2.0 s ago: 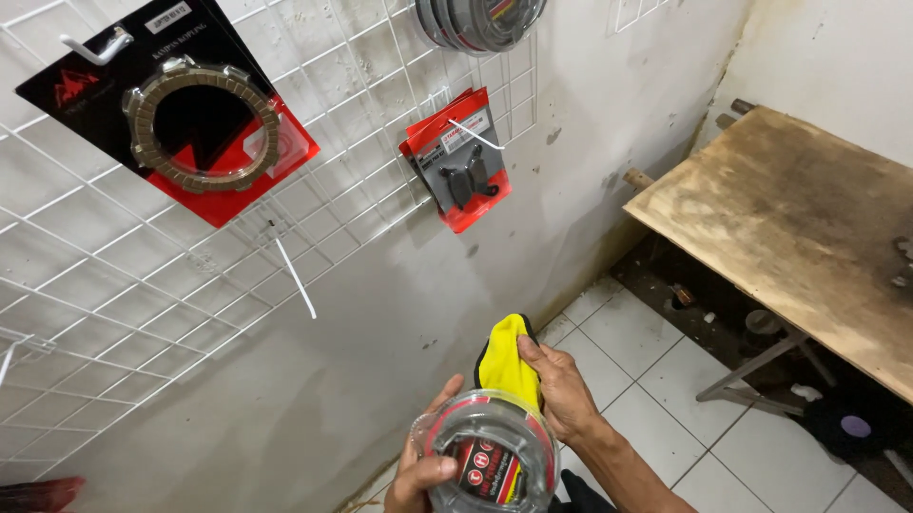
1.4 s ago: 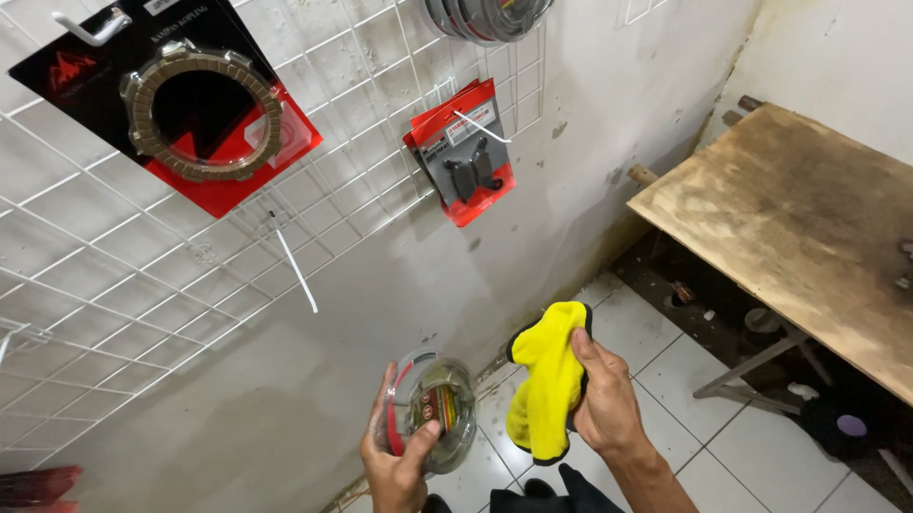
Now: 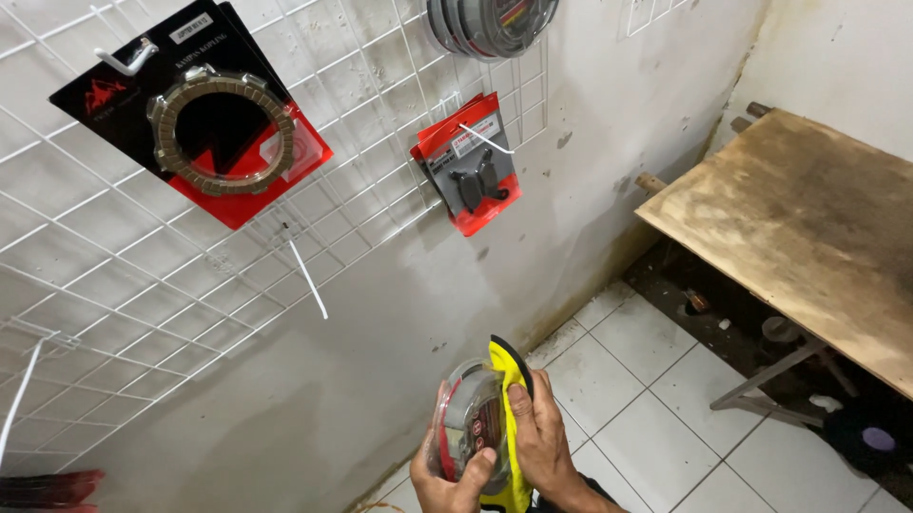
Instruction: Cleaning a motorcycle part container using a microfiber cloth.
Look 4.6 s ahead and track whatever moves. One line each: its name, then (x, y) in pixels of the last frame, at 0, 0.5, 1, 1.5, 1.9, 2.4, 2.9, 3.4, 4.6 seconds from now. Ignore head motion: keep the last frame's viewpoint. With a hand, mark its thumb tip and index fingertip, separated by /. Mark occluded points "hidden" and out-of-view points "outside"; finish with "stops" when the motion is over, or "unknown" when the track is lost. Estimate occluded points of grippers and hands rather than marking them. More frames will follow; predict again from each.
round clear plastic brake shoe container: (472, 425) (477, 439) (491, 480) (490, 478) (475, 451) (469, 440) (465, 432) (451, 391) (443, 459)
yellow and grey microfiber cloth: (511, 416) (496, 380) (471, 413) (466, 404) (478, 390) (494, 398) (505, 407) (503, 437) (468, 399)
left hand: (488, 459)/(450, 392) (489, 465)/(483, 409) (490, 468)/(489, 412) (481, 472)/(485, 447) (476, 464)/(481, 431) (474, 464)/(465, 397) (470, 458)/(456, 393) (454, 417)/(446, 373) (400, 426)/(448, 400)
right hand: (515, 389)/(503, 371) (486, 414)/(477, 390) (493, 443)/(456, 444) (487, 430)/(459, 426) (489, 413)/(469, 398) (484, 404)/(478, 382) (491, 395)/(485, 382) (500, 403)/(501, 389) (460, 440)/(447, 421)

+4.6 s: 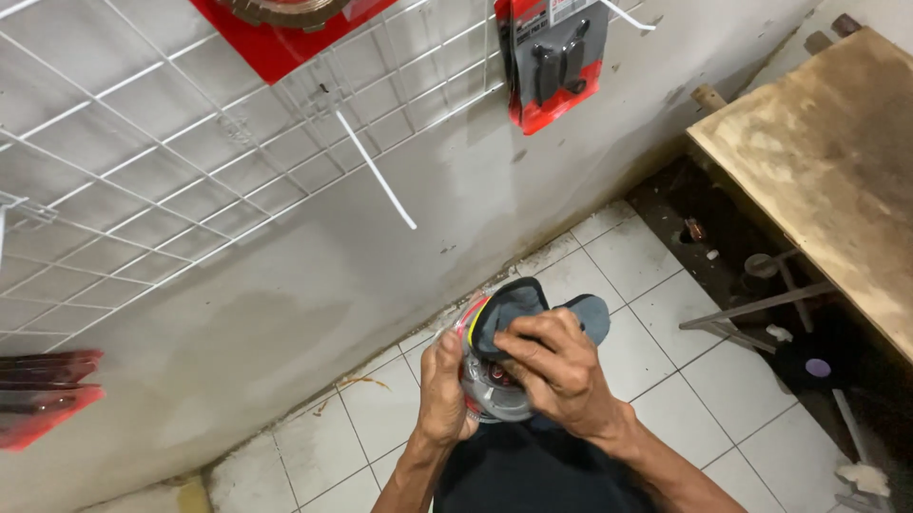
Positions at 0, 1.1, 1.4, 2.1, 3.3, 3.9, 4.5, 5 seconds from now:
round clear plastic brake shoe container: (492, 373) (492, 372) (480, 334) (446, 309) (474, 362) (425, 306) (466, 335) (466, 316)
yellow and grey microfiber cloth: (521, 313) (504, 322) (522, 316) (507, 388) (488, 301) (513, 392) (492, 291) (494, 318)
left hand: (450, 339)/(491, 312) (493, 388)/(501, 327) (489, 365)/(464, 286) (467, 345)/(387, 303) (475, 391)/(478, 335) (420, 341)/(395, 289) (448, 346)/(457, 305) (446, 343)/(451, 305)
right hand: (508, 355)/(498, 335) (501, 335)/(496, 309) (522, 293)/(512, 287) (526, 312)/(485, 311) (487, 336)/(474, 307) (518, 348)/(507, 346) (499, 324)/(498, 292) (481, 358)/(468, 333)

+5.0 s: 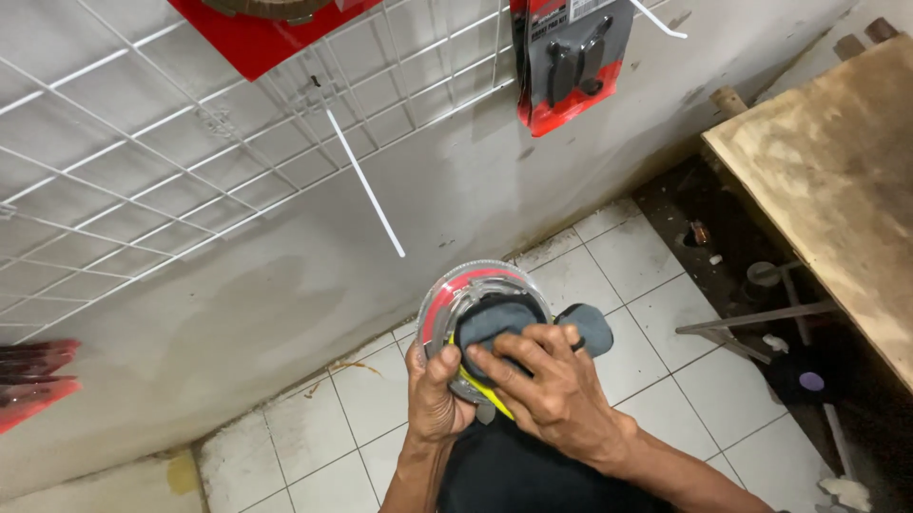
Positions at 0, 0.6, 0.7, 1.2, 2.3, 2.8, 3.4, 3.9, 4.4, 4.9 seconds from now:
round clear plastic brake shoe container: (478, 328) (482, 327) (473, 336) (477, 337) (483, 347) (483, 349) (485, 360) (480, 352) (489, 351) (533, 314)
yellow and grey microfiber cloth: (506, 331) (510, 327) (523, 311) (525, 311) (512, 326) (525, 324) (514, 304) (529, 324) (586, 375) (595, 363)
left hand: (456, 355)/(463, 314) (464, 357)/(468, 314) (458, 355)/(466, 315) (461, 358)/(466, 317) (463, 364)/(479, 322) (461, 364)/(475, 322) (460, 368)/(476, 325) (432, 345)/(472, 315) (440, 346)/(469, 315) (479, 359)/(509, 344)
right hand: (491, 371)/(479, 345) (494, 367)/(481, 340) (508, 356)/(497, 324) (507, 359)/(496, 330) (509, 360)/(499, 336) (519, 359)/(508, 335) (500, 348)/(487, 320) (516, 378)/(516, 326) (609, 336)/(599, 309) (669, 358)/(686, 318)

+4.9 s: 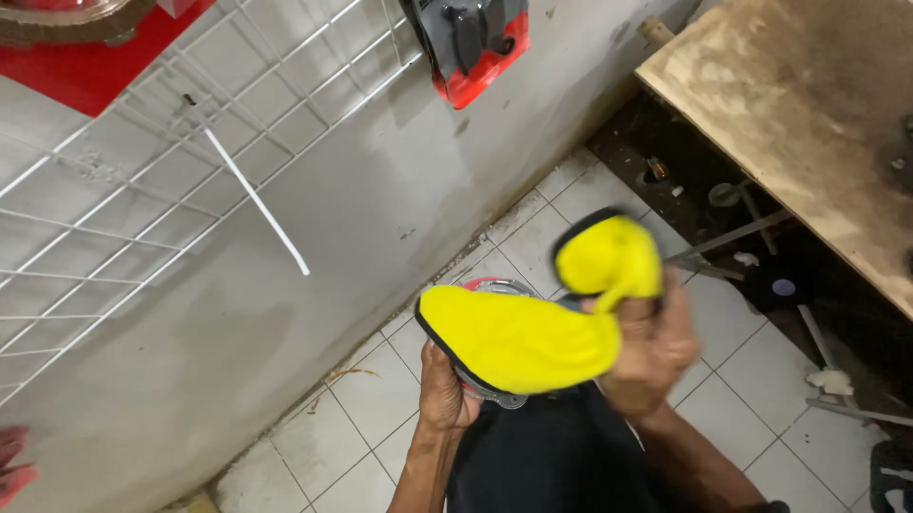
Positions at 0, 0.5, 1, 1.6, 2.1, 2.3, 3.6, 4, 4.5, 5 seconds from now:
round clear plastic brake shoe container: (489, 289) (515, 291) (486, 333) (498, 310) (482, 337) (472, 330) (470, 336) (473, 331) (482, 343) (507, 382)
yellow and grey microfiber cloth: (542, 328) (479, 313) (513, 308) (483, 351) (513, 298) (497, 313) (488, 317) (496, 323) (495, 298) (479, 327)
left hand: (442, 345)/(473, 324) (467, 328)/(485, 310) (450, 332)/(478, 288) (450, 324)/(478, 296) (452, 333)/(474, 296) (436, 334)/(462, 294) (430, 337)/(464, 297) (432, 333)/(467, 299) (438, 336)/(465, 296) (501, 378)/(500, 328)
right hand: (612, 308)/(620, 264) (505, 363)/(503, 335) (529, 339)/(519, 309) (503, 388)/(482, 363) (506, 341)/(502, 308) (512, 344)/(501, 325) (509, 358)/(488, 333) (518, 359)/(500, 334) (520, 328)/(503, 309) (511, 344)/(481, 329)

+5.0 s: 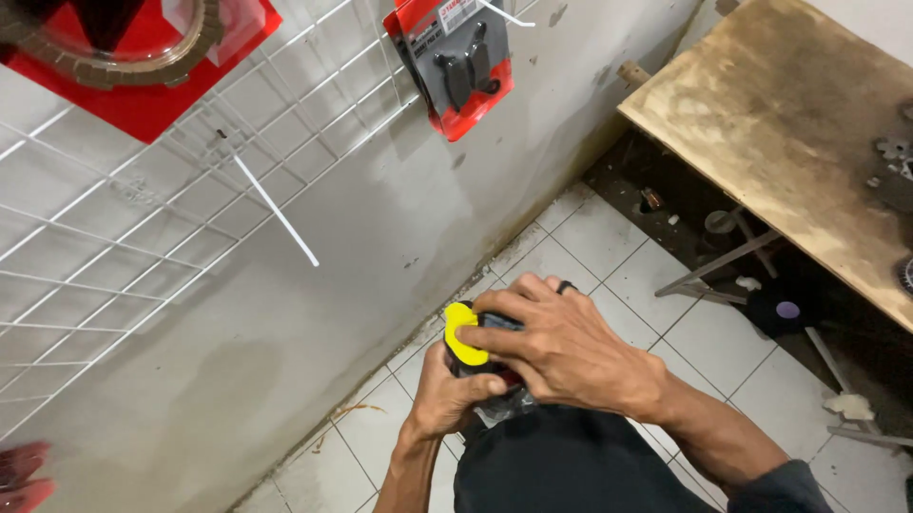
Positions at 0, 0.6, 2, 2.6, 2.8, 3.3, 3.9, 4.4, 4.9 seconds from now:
round clear plastic brake shoe container: (499, 388) (453, 314) (453, 344) (451, 332) (460, 333) (445, 341) (457, 355) (441, 371) (436, 365)
yellow and grey microfiber cloth: (471, 332) (526, 357) (471, 303) (482, 298) (491, 275) (513, 304) (528, 318) (491, 301) (562, 232)
left hand: (493, 383)/(493, 338) (456, 356)/(410, 286) (452, 350)/(455, 298) (448, 348)/(452, 299) (448, 357)/(446, 296) (425, 373)/(431, 305) (427, 386)/(443, 317) (405, 388)/(434, 332) (381, 377)/(405, 331)
right hand: (500, 347)/(472, 334) (510, 332)/(499, 321) (476, 335)/(485, 288) (476, 349)/(465, 326) (490, 327)/(477, 298) (508, 309)/(504, 304) (511, 313)/(511, 314) (481, 306)/(479, 309) (565, 220)/(561, 221)

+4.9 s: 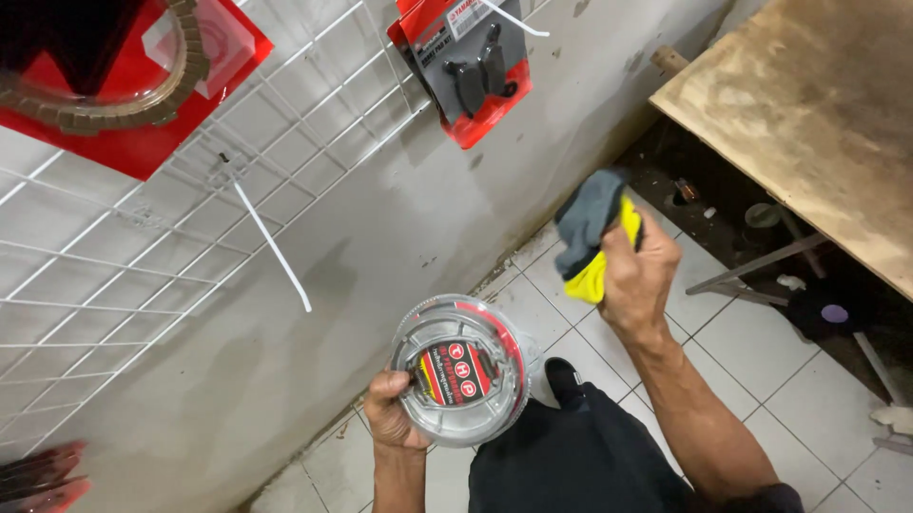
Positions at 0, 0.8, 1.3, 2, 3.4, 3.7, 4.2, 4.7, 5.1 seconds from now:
round clear plastic brake shoe container: (459, 370) (439, 321) (456, 332) (467, 353) (463, 340) (466, 345) (464, 340) (466, 329) (456, 329)
yellow and grey microfiber cloth: (596, 238) (517, 341) (547, 337) (551, 344) (474, 324) (481, 331) (480, 310) (496, 283) (490, 317)
left hand: (404, 381)/(428, 334) (405, 357)/(409, 309) (377, 373)/(399, 347) (422, 383)/(447, 325) (452, 353)/(461, 321) (447, 351)/(464, 318) (449, 349)/(463, 320) (445, 344)/(458, 313) (424, 345)/(449, 318)
right hand: (600, 226)/(595, 226) (510, 323)/(492, 322) (536, 325)/(524, 325) (538, 330)/(533, 333) (503, 372)/(463, 324) (501, 388)/(470, 351) (483, 367)/(459, 331) (480, 343)/(466, 316) (488, 379)/(467, 351)

